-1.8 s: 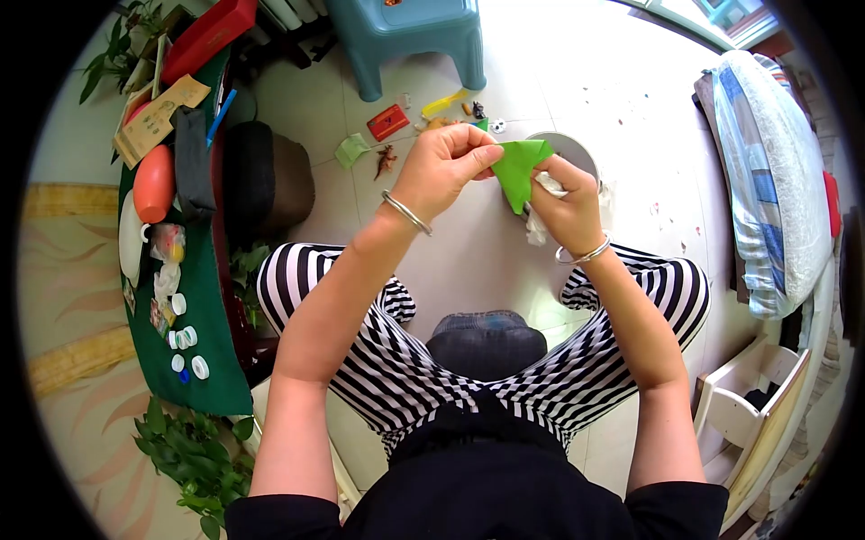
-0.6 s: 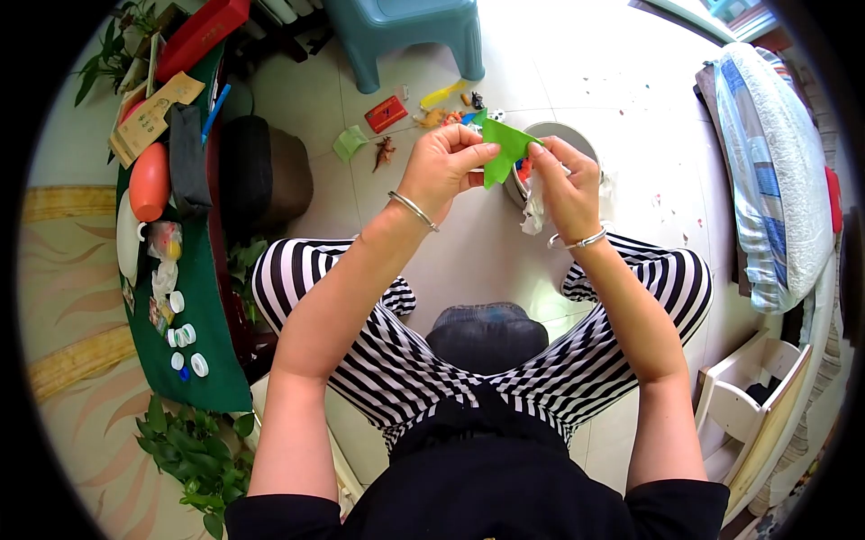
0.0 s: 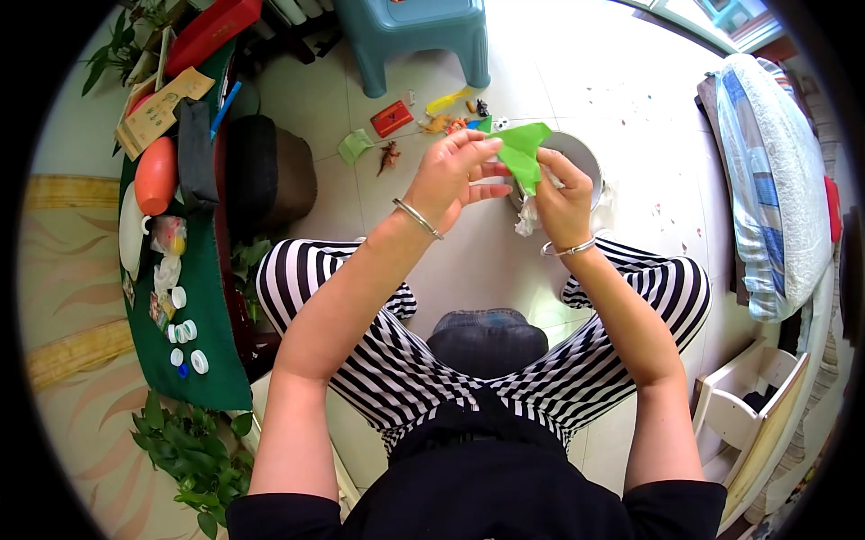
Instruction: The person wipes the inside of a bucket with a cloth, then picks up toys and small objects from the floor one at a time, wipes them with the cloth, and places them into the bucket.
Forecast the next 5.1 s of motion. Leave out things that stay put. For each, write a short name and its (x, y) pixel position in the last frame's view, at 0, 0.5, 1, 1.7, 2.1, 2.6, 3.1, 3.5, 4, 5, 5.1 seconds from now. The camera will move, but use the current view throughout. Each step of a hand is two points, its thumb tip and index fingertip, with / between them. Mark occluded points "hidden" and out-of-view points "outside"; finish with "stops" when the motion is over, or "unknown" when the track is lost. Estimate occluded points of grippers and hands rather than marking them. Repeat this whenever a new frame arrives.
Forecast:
flat green plastic toy: (522, 151) (530, 163) (543, 180) (554, 171) stops
white wiping cloth: (527, 216) (543, 224) (549, 215) (548, 207) (475, 192) (444, 188) (460, 177) (526, 126) (527, 173) (537, 140) (534, 143)
small blue toy block: hidden (437, 164) (437, 164) (437, 164) (437, 164) (437, 164) (447, 166) (491, 134) hidden hidden hidden
left hand: (497, 146)/(499, 143) (531, 171)/(533, 166) (549, 183)/(549, 175) (540, 179)/(536, 172) (457, 178)/(454, 174) (437, 170)/(433, 158) (446, 155)/(445, 157) (484, 128)/(488, 124) (507, 160)/(513, 153) (525, 164)/(527, 148) (523, 162)/(524, 147)
right hand: (528, 165)/(524, 151) (542, 180)/(542, 170) (557, 184)/(555, 180) (550, 173)/(550, 176) (470, 170)/(472, 171) (441, 165)/(443, 173) (469, 153)/(462, 157) (526, 123)/(531, 122) (530, 171)/(534, 159) (532, 143)/(536, 132) (531, 147)/(534, 136)

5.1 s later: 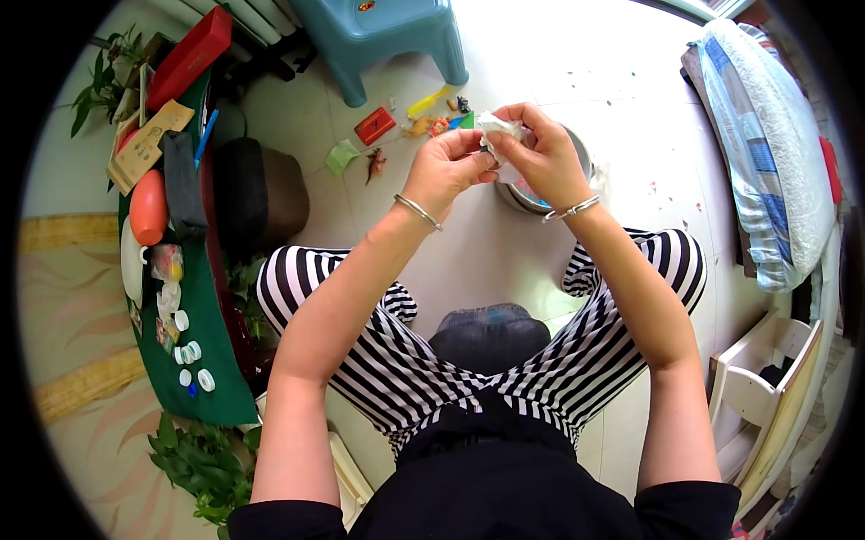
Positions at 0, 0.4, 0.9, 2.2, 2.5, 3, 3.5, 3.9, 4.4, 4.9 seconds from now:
white wiping cloth: (500, 132) (508, 141) (519, 144) (503, 183) (498, 187) (521, 193) (534, 201) (484, 204) (455, 193) (470, 199)
small blue toy block: hidden (484, 143) (485, 142) (474, 125) (478, 129) (506, 166) (516, 178) (522, 186) (529, 195) (529, 195)
left hand: (490, 153)/(492, 138) (488, 152)/(485, 137) (484, 151)/(484, 133) (477, 141)/(472, 113) (484, 148)/(481, 125) (520, 174)/(513, 163) (537, 183)/(530, 177) (480, 192)/(476, 190) (443, 174)/(444, 174) (491, 150)/(495, 141)
right hand: (496, 137)/(499, 125) (502, 138)/(502, 124) (517, 121)/(515, 111) (491, 155)/(488, 148) (496, 155)/(487, 149) (529, 173)/(530, 170) (546, 181)/(547, 181) (491, 181)/(489, 181) (461, 176)/(457, 175) (479, 168)/(478, 168)

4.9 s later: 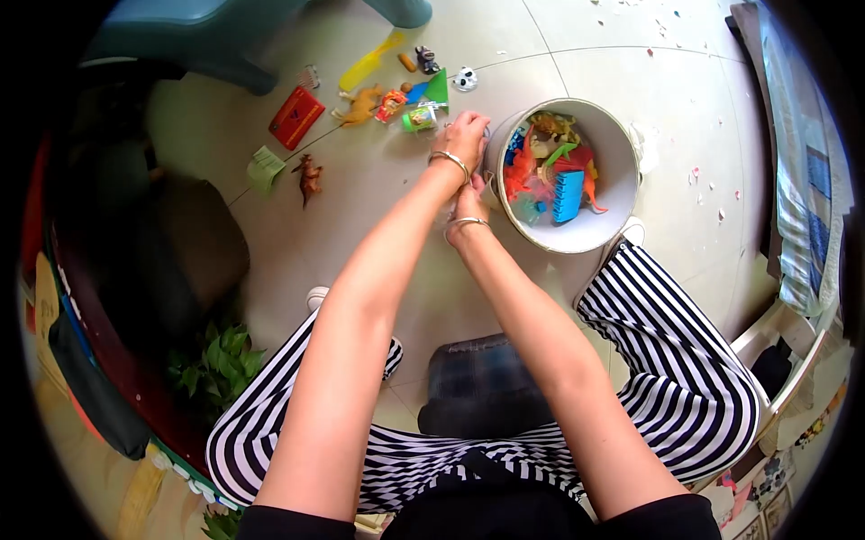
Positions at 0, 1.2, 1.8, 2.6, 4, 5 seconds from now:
white wiping cloth: (453, 223) (515, 391) outside outside (473, 519) (626, 297)
small round white and blue toy: hidden (490, 405) (526, 524) (488, 478) (459, 460) hidden
left hand: (480, 139)/(486, 123) (464, 413)/(467, 383) outside/(537, 508) (475, 493)/(501, 451) (428, 459)/(472, 448) (592, 269)/(597, 269)
right hand: (464, 171)/(461, 166) (514, 413)/(517, 369) outside outside (490, 518)/(489, 521) (645, 274)/(635, 271)

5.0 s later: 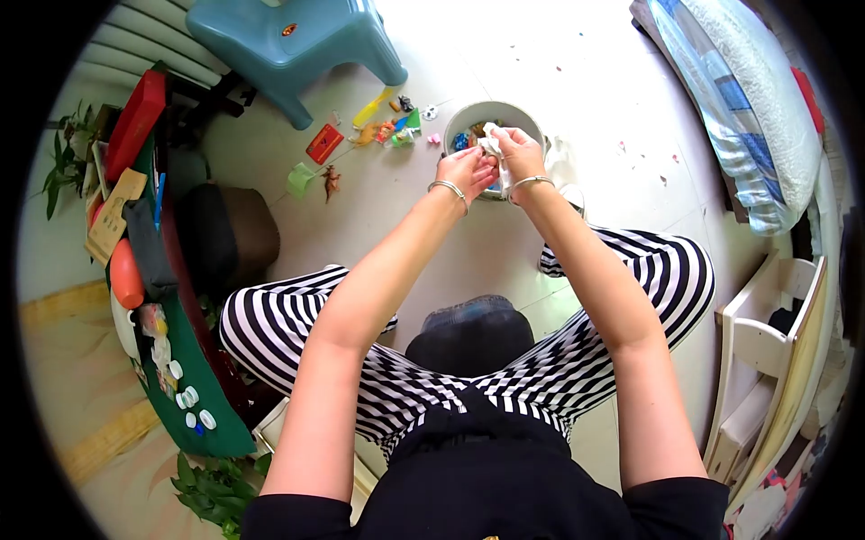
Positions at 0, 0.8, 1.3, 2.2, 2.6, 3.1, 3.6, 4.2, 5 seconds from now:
white wiping cloth: (496, 148) (413, 175) (396, 129) (392, 146) (404, 136) (376, 132) (386, 116) (386, 120) (398, 96)
small green and white bottle: (404, 138) (404, 138) (391, 134) (379, 141) (388, 143) (389, 164) (376, 154) (365, 146) (375, 149)
left hand: (477, 147)/(485, 152) (408, 183)/(406, 180) (386, 156)/(386, 154) (375, 144)/(380, 147) (381, 151)/(395, 139) (393, 169)/(386, 149) (358, 149)/(386, 133) (349, 145)/(367, 131) (348, 146)/(376, 128)
right hand: (494, 127)/(494, 133) (409, 174)/(418, 179) (394, 132)/(401, 131) (388, 150)/(402, 142) (403, 137)/(412, 121) (385, 118)/(387, 106) (388, 114)/(393, 103) (393, 128)/(392, 116) (393, 105)/(397, 97)

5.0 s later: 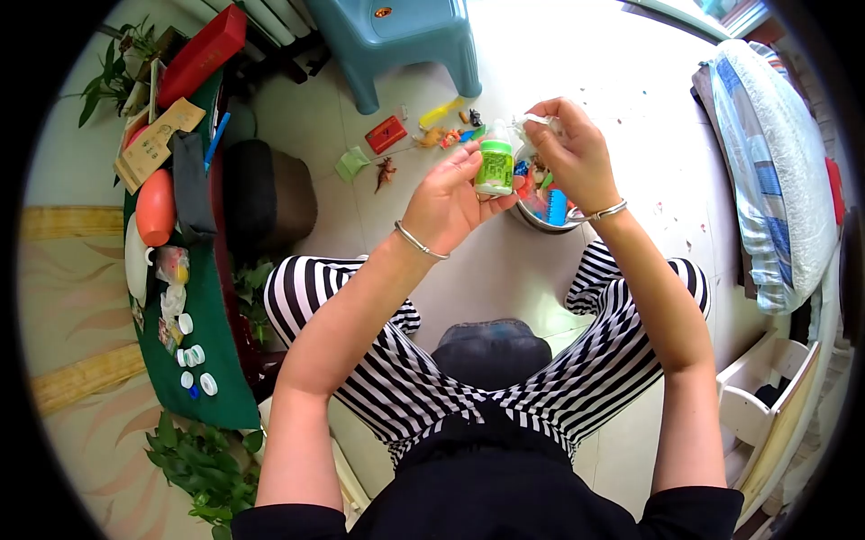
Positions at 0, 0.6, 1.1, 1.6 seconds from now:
white wiping cloth: (532, 123) (505, 162) (525, 132) (517, 165)
small green and white bottle: (496, 163) (470, 143) (495, 168) (476, 146)
left hand: (477, 153)/(500, 144) (456, 140)/(475, 130) (476, 152)/(503, 149) (457, 138)/(475, 130)
right hand: (527, 130)/(529, 123) (511, 167)/(514, 158) (527, 138)/(530, 130) (519, 167)/(524, 155)

